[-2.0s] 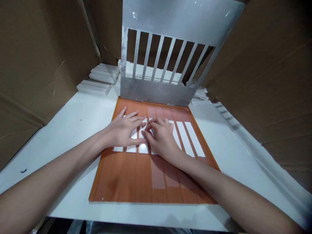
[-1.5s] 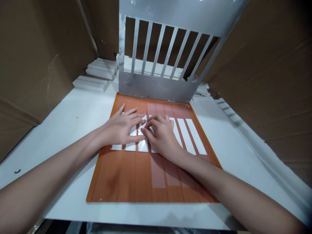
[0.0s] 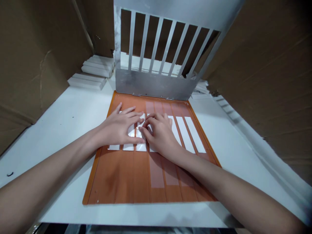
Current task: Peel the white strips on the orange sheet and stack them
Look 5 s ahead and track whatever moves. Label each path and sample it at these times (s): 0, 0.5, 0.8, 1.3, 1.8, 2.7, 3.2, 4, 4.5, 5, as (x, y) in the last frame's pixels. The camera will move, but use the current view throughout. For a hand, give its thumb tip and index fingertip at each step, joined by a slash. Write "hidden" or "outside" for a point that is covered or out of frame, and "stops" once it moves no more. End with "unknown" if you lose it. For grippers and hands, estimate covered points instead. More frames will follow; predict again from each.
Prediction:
left hand: (146, 142)/(145, 123) (145, 129)/(141, 125) (143, 123)/(142, 123) (147, 130)/(145, 122) (153, 123)/(156, 117) (152, 127)/(154, 128) (153, 129)/(154, 128) stops
right hand: (143, 126)/(143, 129) (150, 140)/(144, 142) (152, 159)/(147, 161) (150, 157)/(149, 162) (150, 159)/(146, 159) (148, 156)/(142, 157) (149, 156)/(143, 154) (146, 154)/(141, 149) (148, 156)/(143, 155) (148, 158)/(143, 156)

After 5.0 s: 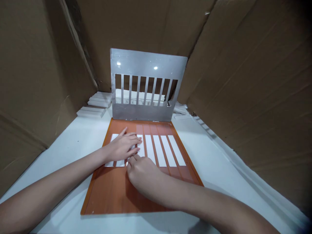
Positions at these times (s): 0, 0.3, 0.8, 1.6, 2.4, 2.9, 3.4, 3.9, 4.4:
clear plastic film strip: (141, 153) (141, 153) (142, 154) (142, 155) (142, 157) (142, 158) (142, 158) stops
left hand: (139, 149)/(142, 145) (138, 147)/(142, 146) (143, 154)/(142, 145) (146, 160)/(142, 145) (146, 160)/(138, 143) (146, 160)/(140, 133) (145, 159)/(141, 135) (146, 159)/(143, 135) (144, 159)/(143, 137)
right hand: (136, 173)/(133, 171) (137, 164)/(133, 166) (143, 127)/(142, 127) (141, 131)/(138, 124) (145, 138)/(142, 138) (145, 140)/(141, 139) (144, 144)/(141, 146) (144, 147)/(141, 148) (144, 148)/(140, 148)

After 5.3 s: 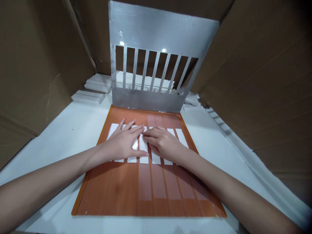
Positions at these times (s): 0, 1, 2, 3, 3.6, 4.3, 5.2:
clear plastic film strip: (144, 155) (144, 155) (144, 155) (144, 155) (144, 155) (144, 149) (144, 145)
right hand: (148, 140)/(144, 143) (149, 141)/(144, 142) (149, 143)/(143, 144) (148, 143)/(143, 144) (145, 200)/(147, 194) (143, 167)/(144, 161) (148, 142)/(146, 143)

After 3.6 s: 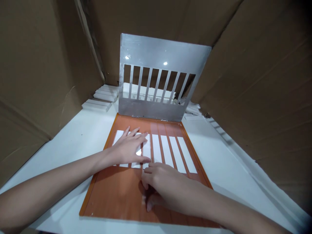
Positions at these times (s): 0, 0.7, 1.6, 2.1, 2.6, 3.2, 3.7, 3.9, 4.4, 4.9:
clear plastic film strip: (147, 161) (147, 155) (147, 152) stops
left hand: (152, 161)/(149, 140) (147, 144)/(145, 145) (147, 155)/(148, 143) (150, 161)/(149, 141) (150, 156)/(148, 142) (150, 155)/(148, 142) (151, 151)/(146, 144) (150, 144)/(146, 143) (151, 144)/(149, 134) (158, 148)/(159, 148)
right hand: (148, 205)/(150, 199) (146, 172)/(147, 166) (151, 149)/(149, 149) (150, 147)/(150, 151) (150, 147)/(150, 150) (150, 147)/(151, 151) (155, 143)/(154, 142) (150, 171)/(143, 171) (150, 178)/(144, 173) (154, 175)/(146, 170)

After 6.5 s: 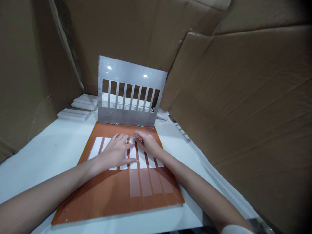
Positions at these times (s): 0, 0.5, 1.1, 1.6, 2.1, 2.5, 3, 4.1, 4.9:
left hand: (137, 160)/(134, 148) (137, 160)/(128, 145) (136, 159)/(131, 137) (137, 158)/(133, 139) (136, 159)/(133, 139) (136, 158)/(134, 139) (137, 159)/(135, 141) (139, 159)/(136, 147) (137, 159)/(131, 152)
right hand: (137, 140)/(132, 134) (137, 142)/(134, 142) (134, 151)/(132, 150) (135, 152)/(133, 153) (134, 152)/(133, 152) (134, 152)/(132, 151) (134, 153)/(133, 154) (139, 154)/(132, 155) (136, 201)/(139, 192)

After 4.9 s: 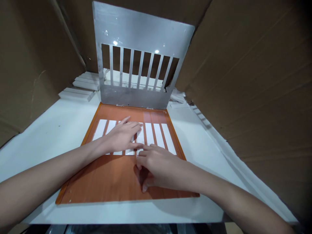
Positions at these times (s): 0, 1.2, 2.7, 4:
clear plastic film strip: (140, 149) (141, 139) stops
left hand: (144, 146)/(138, 138) (135, 133)/(141, 136) (144, 145)/(141, 134) (143, 137)/(139, 135)
right hand: (142, 191)/(146, 183) (143, 137)/(142, 141) (142, 135)/(143, 139) (148, 138)/(143, 140)

